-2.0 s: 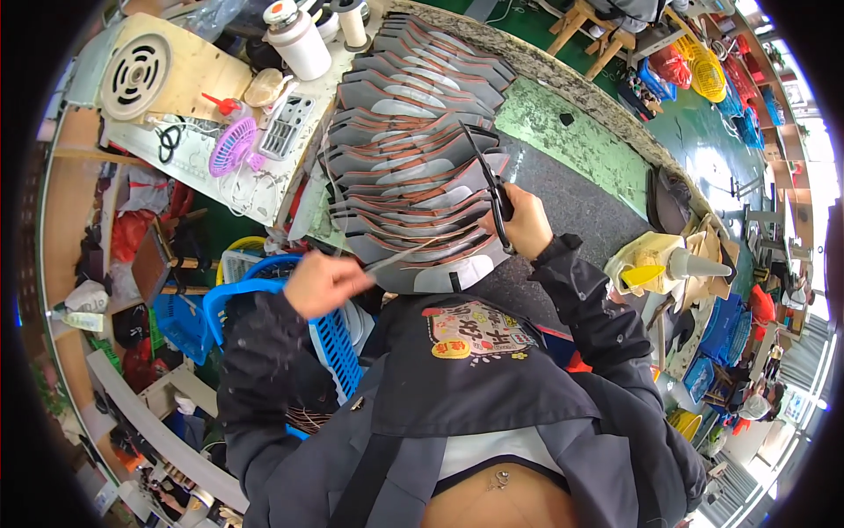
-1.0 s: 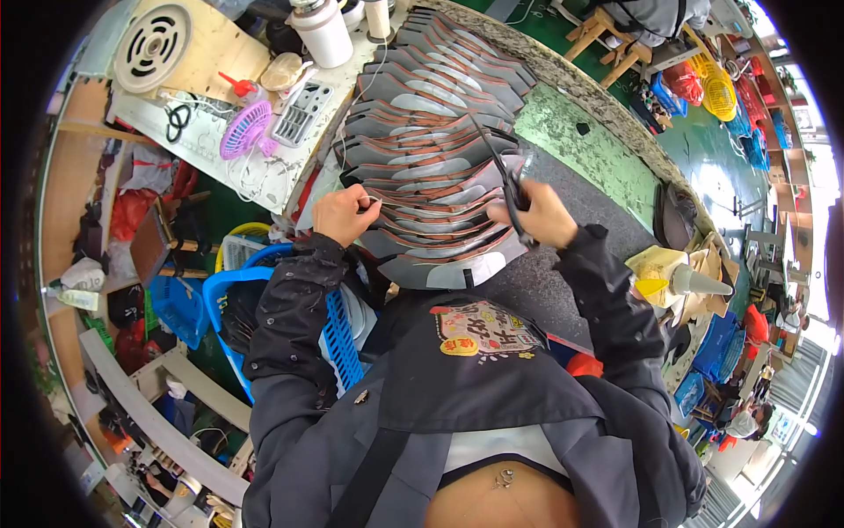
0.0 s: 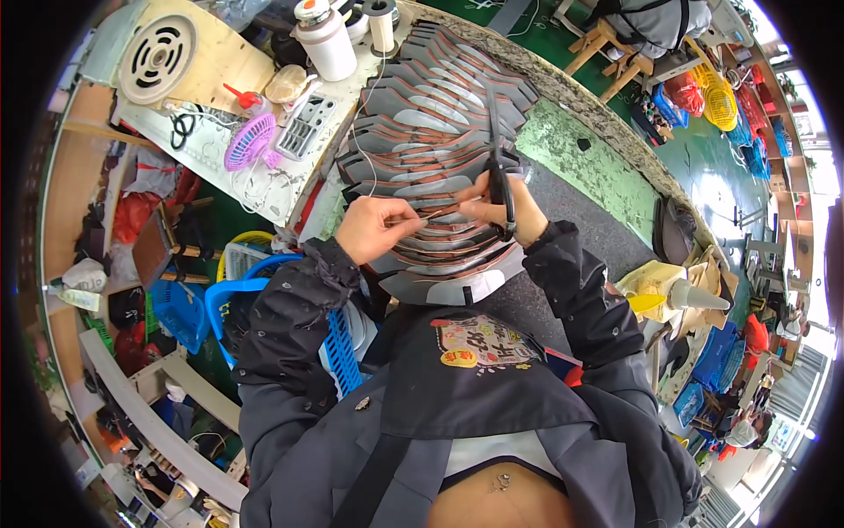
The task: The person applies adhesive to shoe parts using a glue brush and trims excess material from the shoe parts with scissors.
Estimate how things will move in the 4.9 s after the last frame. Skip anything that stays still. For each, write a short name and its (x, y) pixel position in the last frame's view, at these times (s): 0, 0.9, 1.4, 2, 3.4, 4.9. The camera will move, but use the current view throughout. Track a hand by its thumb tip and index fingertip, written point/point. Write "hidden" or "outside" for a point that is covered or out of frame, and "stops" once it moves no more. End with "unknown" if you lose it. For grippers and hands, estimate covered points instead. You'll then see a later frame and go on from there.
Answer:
black-handled scissors: (498, 165) (467, 200) (447, 205) (463, 144) (496, 117) (484, 117)
thin white tape strip: (435, 215) (402, 190) (400, 195) (412, 191) (417, 155) (411, 151)
left hand: (424, 229)/(417, 226) (380, 193)/(367, 189) (385, 198)/(381, 197) (384, 196)/(376, 198) (390, 158)/(376, 149) (379, 154)/(365, 152)
right hand: (465, 209)/(479, 196) (453, 186)/(470, 237) (427, 216)/(440, 231) (472, 169)/(481, 158) (469, 155)/(484, 141) (460, 148)/(480, 141)

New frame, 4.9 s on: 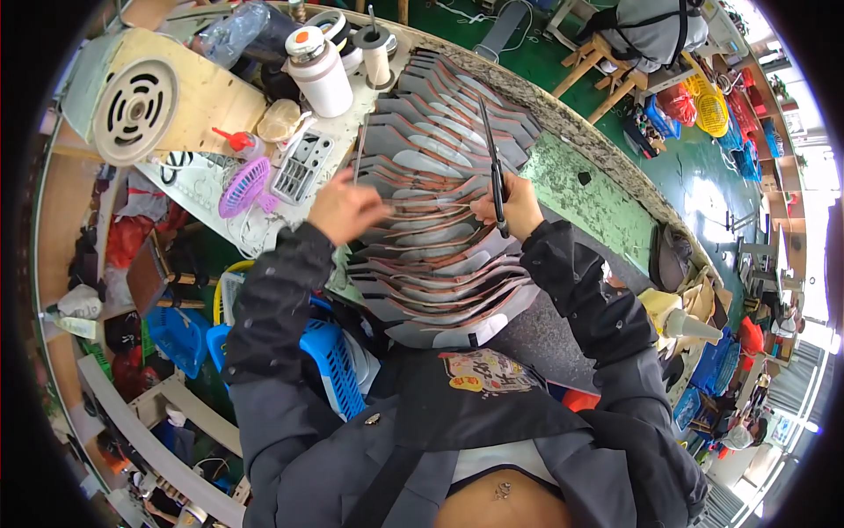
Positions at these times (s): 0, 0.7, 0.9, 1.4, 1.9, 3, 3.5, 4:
black-handled scissors: (496, 172) (442, 231) (428, 232) (501, 188) (451, 144) (448, 192) (418, 195) (529, 153)
thin white tape strip: (422, 210) (400, 203) (381, 198) (453, 227) (408, 182) (397, 178) (378, 169) (486, 202)
left hand: (389, 213)/(374, 210) (383, 204)/(366, 188) (375, 201)/(364, 195) (447, 235)/(441, 233) (380, 182)/(369, 183) (386, 179)/(370, 177) (367, 170)/(362, 168) (478, 204)/(472, 198)
right hand: (471, 205)/(492, 197) (440, 218)/(448, 265) (418, 211)/(434, 254) (461, 232)/(472, 217) (458, 171)/(470, 165) (461, 170)/(458, 225) (415, 171)/(423, 213) (496, 193)/(511, 182)

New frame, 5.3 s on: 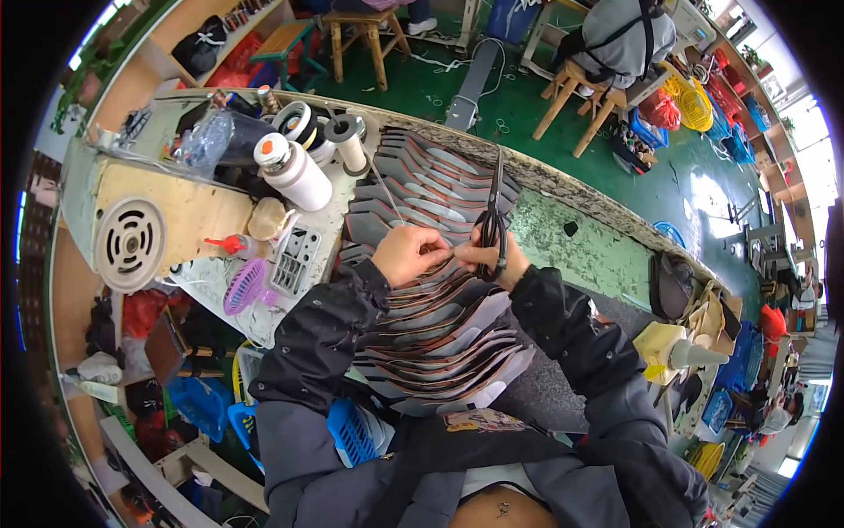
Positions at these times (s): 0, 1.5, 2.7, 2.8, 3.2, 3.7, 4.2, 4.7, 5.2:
black-handled scissors: (493, 214) (437, 237) (472, 197) (470, 212) (472, 226) (495, 189) (475, 201) (492, 199) (483, 172)
thin white tape strip: (452, 251) (390, 205) (416, 200) (408, 193) (415, 207) (441, 198) (414, 185) (463, 220) (431, 182)
left hand: (445, 253)/(442, 249) (380, 205)/(375, 205) (397, 195)/(382, 190) (395, 190)/(380, 181) (408, 219)/(402, 221) (414, 189)/(406, 187) (400, 178)/(385, 170) (453, 225)/(450, 224) (403, 172)/(394, 170)
right hand: (459, 250)/(477, 241) (435, 219)/(441, 254) (460, 221)/(482, 219) (458, 205)/(466, 246) (470, 210)/(471, 240) (481, 208)/(493, 203) (472, 185)/(470, 238) (481, 210)/(481, 229) (477, 192)/(491, 187)

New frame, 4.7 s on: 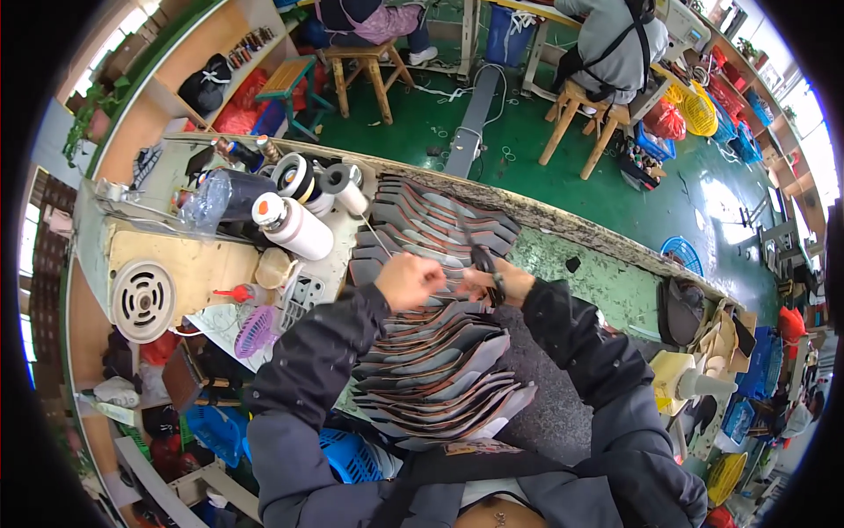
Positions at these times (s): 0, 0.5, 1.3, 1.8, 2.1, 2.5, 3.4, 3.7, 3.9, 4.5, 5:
black-handled scissors: (477, 255) (475, 220) (464, 238) (429, 238) (435, 247) (447, 239) (479, 204) (479, 232) (460, 235) (433, 227) (528, 225)
thin white tape strip: (450, 277) (423, 235) (411, 218) (397, 216) (391, 217) (410, 222) (431, 219) (416, 211) (415, 211) (401, 204) (492, 265)
left hand: (441, 283)/(438, 280) (395, 227)/(387, 225) (401, 215)/(394, 210) (389, 215)/(386, 209) (385, 214)/(380, 214) (407, 227)/(400, 229) (410, 210)/(403, 206) (405, 204)/(397, 200) (405, 209)/(400, 207) (393, 203)/(389, 192) (489, 275)/(486, 272)
right hand: (465, 269)/(468, 283) (470, 241)/(484, 235) (460, 237)/(470, 263) (423, 213)/(426, 252) (434, 224)/(428, 270) (451, 224)/(450, 262) (477, 229)/(491, 221) (464, 234)/(480, 255) (460, 226)/(467, 262) (435, 203)/(430, 251) (499, 265)/(511, 250)

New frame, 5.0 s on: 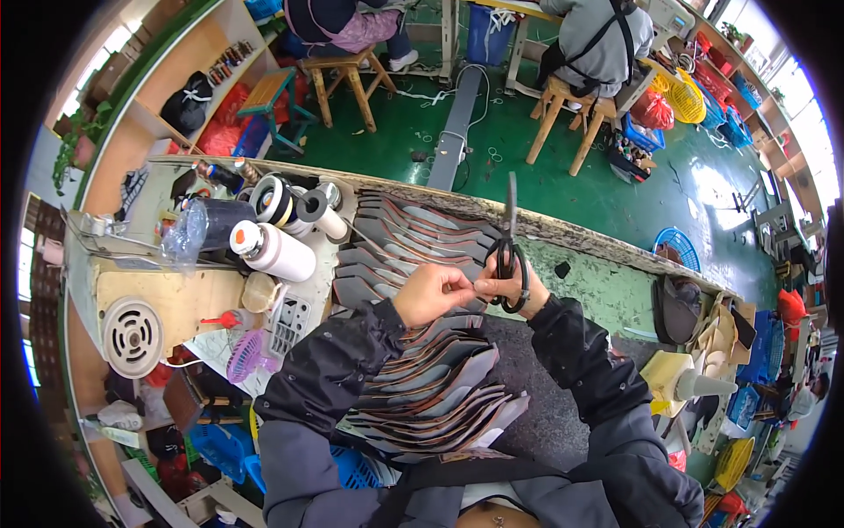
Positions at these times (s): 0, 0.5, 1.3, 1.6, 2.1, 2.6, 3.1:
black-handled scissors: (509, 244) (444, 217) (470, 260) (423, 249) (493, 242) (444, 215) (459, 226)
thin white tape strip: (473, 288) (416, 223) (402, 227) (391, 219) (475, 290) (416, 222) (394, 203)
left hand: (470, 298)/(468, 294) (399, 215)/(391, 211) (402, 237)/(398, 231) (385, 216)/(377, 215) (471, 300)/(465, 294) (397, 216)/(390, 211) (384, 196)/(380, 191)
right hand: (480, 288)/(493, 271) (454, 237)/(469, 225) (471, 251)/(472, 291) (420, 226)/(424, 273) (481, 283)/(483, 274) (457, 233)/(463, 222) (442, 205)/(449, 253)

